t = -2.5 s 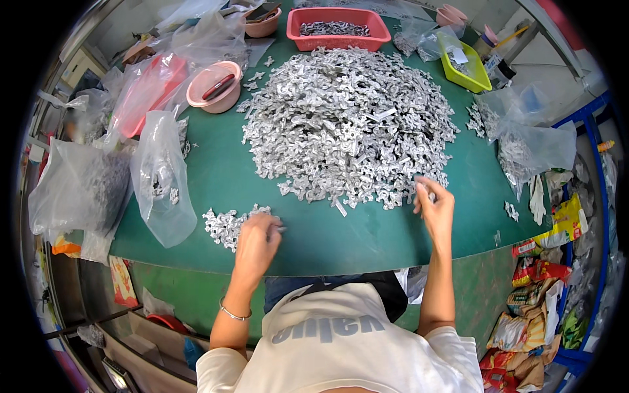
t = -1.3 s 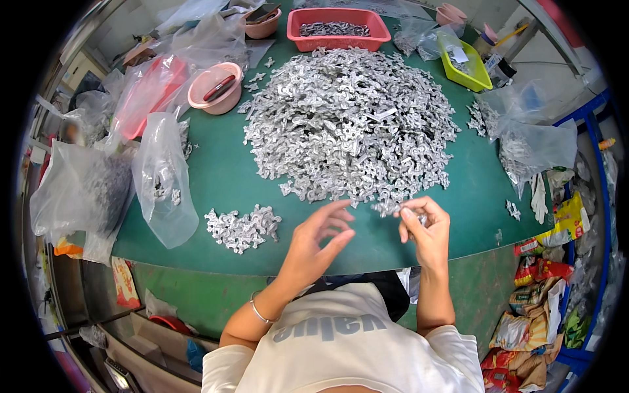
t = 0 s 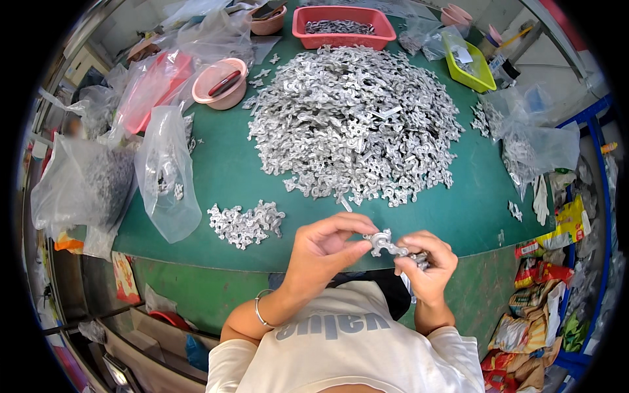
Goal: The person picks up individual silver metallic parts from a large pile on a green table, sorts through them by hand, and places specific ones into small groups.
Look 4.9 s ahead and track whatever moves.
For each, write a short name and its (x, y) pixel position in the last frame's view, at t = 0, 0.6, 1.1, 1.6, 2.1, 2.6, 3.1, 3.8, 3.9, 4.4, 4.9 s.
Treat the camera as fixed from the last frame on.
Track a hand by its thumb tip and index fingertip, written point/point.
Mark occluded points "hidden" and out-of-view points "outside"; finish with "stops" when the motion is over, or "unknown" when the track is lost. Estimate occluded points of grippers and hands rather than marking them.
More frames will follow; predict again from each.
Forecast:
silver metal part: (384, 244) (400, 244) (412, 256) (415, 264) (416, 266) (418, 264) (418, 263) (420, 264) (420, 263) (296, 219) hidden
small bunch of silver metal pieces: (421, 260) (433, 267) (432, 279) (434, 284) (434, 285) (435, 285) (436, 284) (437, 287) (437, 286) hidden hidden
left hand: (365, 248)/(371, 229) (385, 244)/(389, 226) (399, 250)/(409, 231) (402, 255)/(413, 238) (402, 258)/(413, 238) (405, 256)/(416, 233) (406, 251)/(415, 233) (406, 246)/(418, 237) (406, 246)/(418, 237) (291, 217)/(299, 205) (287, 222)/(297, 205)
right hand: (395, 257)/(401, 240) (407, 263)/(410, 250) (407, 283)/(424, 269) (405, 295)/(426, 277) (404, 297)/(425, 278) (408, 297)/(428, 276) (407, 293)/(428, 276) (409, 291)/(431, 274) (408, 291)/(431, 274) (427, 212)/(430, 203) (413, 203)/(417, 193)

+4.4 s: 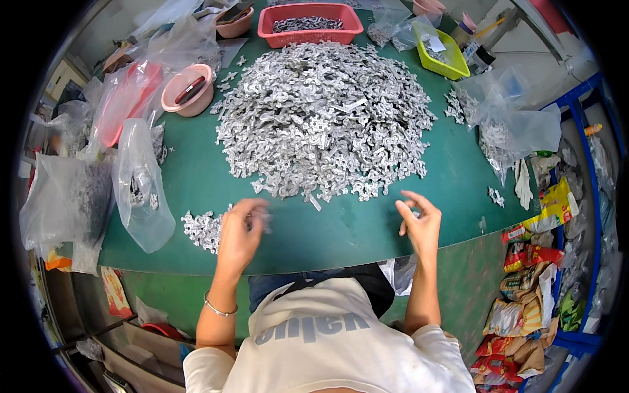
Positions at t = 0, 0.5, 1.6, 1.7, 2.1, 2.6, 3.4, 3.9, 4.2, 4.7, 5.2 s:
silver metal part: (263, 220) hidden hidden hidden (247, 227) (247, 227) (247, 227) hidden hidden hidden hidden
silver metal part: hidden hidden (378, 200) (382, 200) (383, 199) (340, 250) (343, 255) (225, 213) hidden hidden hidden
silver metal part: hidden hidden hidden hidden hidden hidden hidden (379, 194) (379, 214) (354, 249) (335, 242)
small bunch of silver metal pieces: hidden hidden hidden hidden (397, 213) (379, 267) (381, 268) (381, 267) (380, 266) (380, 264) (380, 238)
left hand: (259, 219)/(266, 206) (256, 224)/(265, 206) (294, 231)/(295, 217) (295, 232)/(295, 218) (302, 238)/(305, 225) (325, 253)/(329, 238) (323, 256)/(327, 244) (235, 227)/(239, 210) (280, 235)/(285, 219) (341, 257)/(342, 243) (323, 253)/(322, 241)
right hand: (399, 204)/(402, 195) (386, 196)/(389, 185) (376, 204)/(385, 203) (380, 202)/(388, 203) (389, 203)/(394, 201) (355, 256)/(359, 251) (360, 264)/(368, 252) (377, 201)/(384, 192) (395, 212)/(391, 214) (374, 240)/(367, 243) (369, 236)/(365, 232)

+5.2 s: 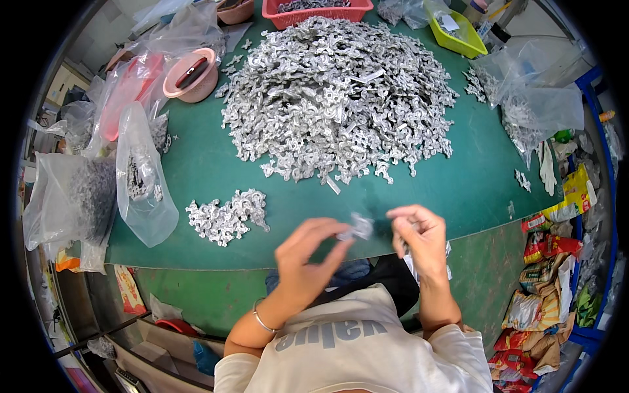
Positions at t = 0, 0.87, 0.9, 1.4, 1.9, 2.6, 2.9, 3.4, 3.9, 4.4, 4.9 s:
silver metal part: (358, 228) (335, 224) (338, 225) (343, 229) (272, 208) stops
silver metal part: hidden (389, 171) (389, 172) (392, 180) (368, 216) (361, 241) (360, 239) (357, 232) (363, 237) (375, 241) (432, 237)
small bunch of silver metal pieces: (408, 223) (404, 187) (404, 187) (406, 206) (408, 234) (403, 248) (383, 261) (381, 254) (402, 247) (402, 267) (450, 262)
left hand: (344, 241)/(343, 227) (318, 245)/(306, 232) (322, 246)/(309, 232) (327, 249)/(316, 236) (311, 234)/(303, 209) (342, 241)/(348, 234) (339, 230)/(345, 238) (335, 225)/(348, 234) (345, 245)/(346, 223) (357, 243)/(359, 222) unknown
right hand: (396, 220)/(391, 217) (395, 183)/(401, 178) (395, 183)/(401, 177) (401, 182)/(401, 185) (380, 229)/(381, 217) (379, 238)/(378, 242) (379, 234)/(380, 246) (374, 236)/(378, 240) (376, 241)/(379, 229) (395, 242)/(386, 244) (446, 248)/(440, 243)

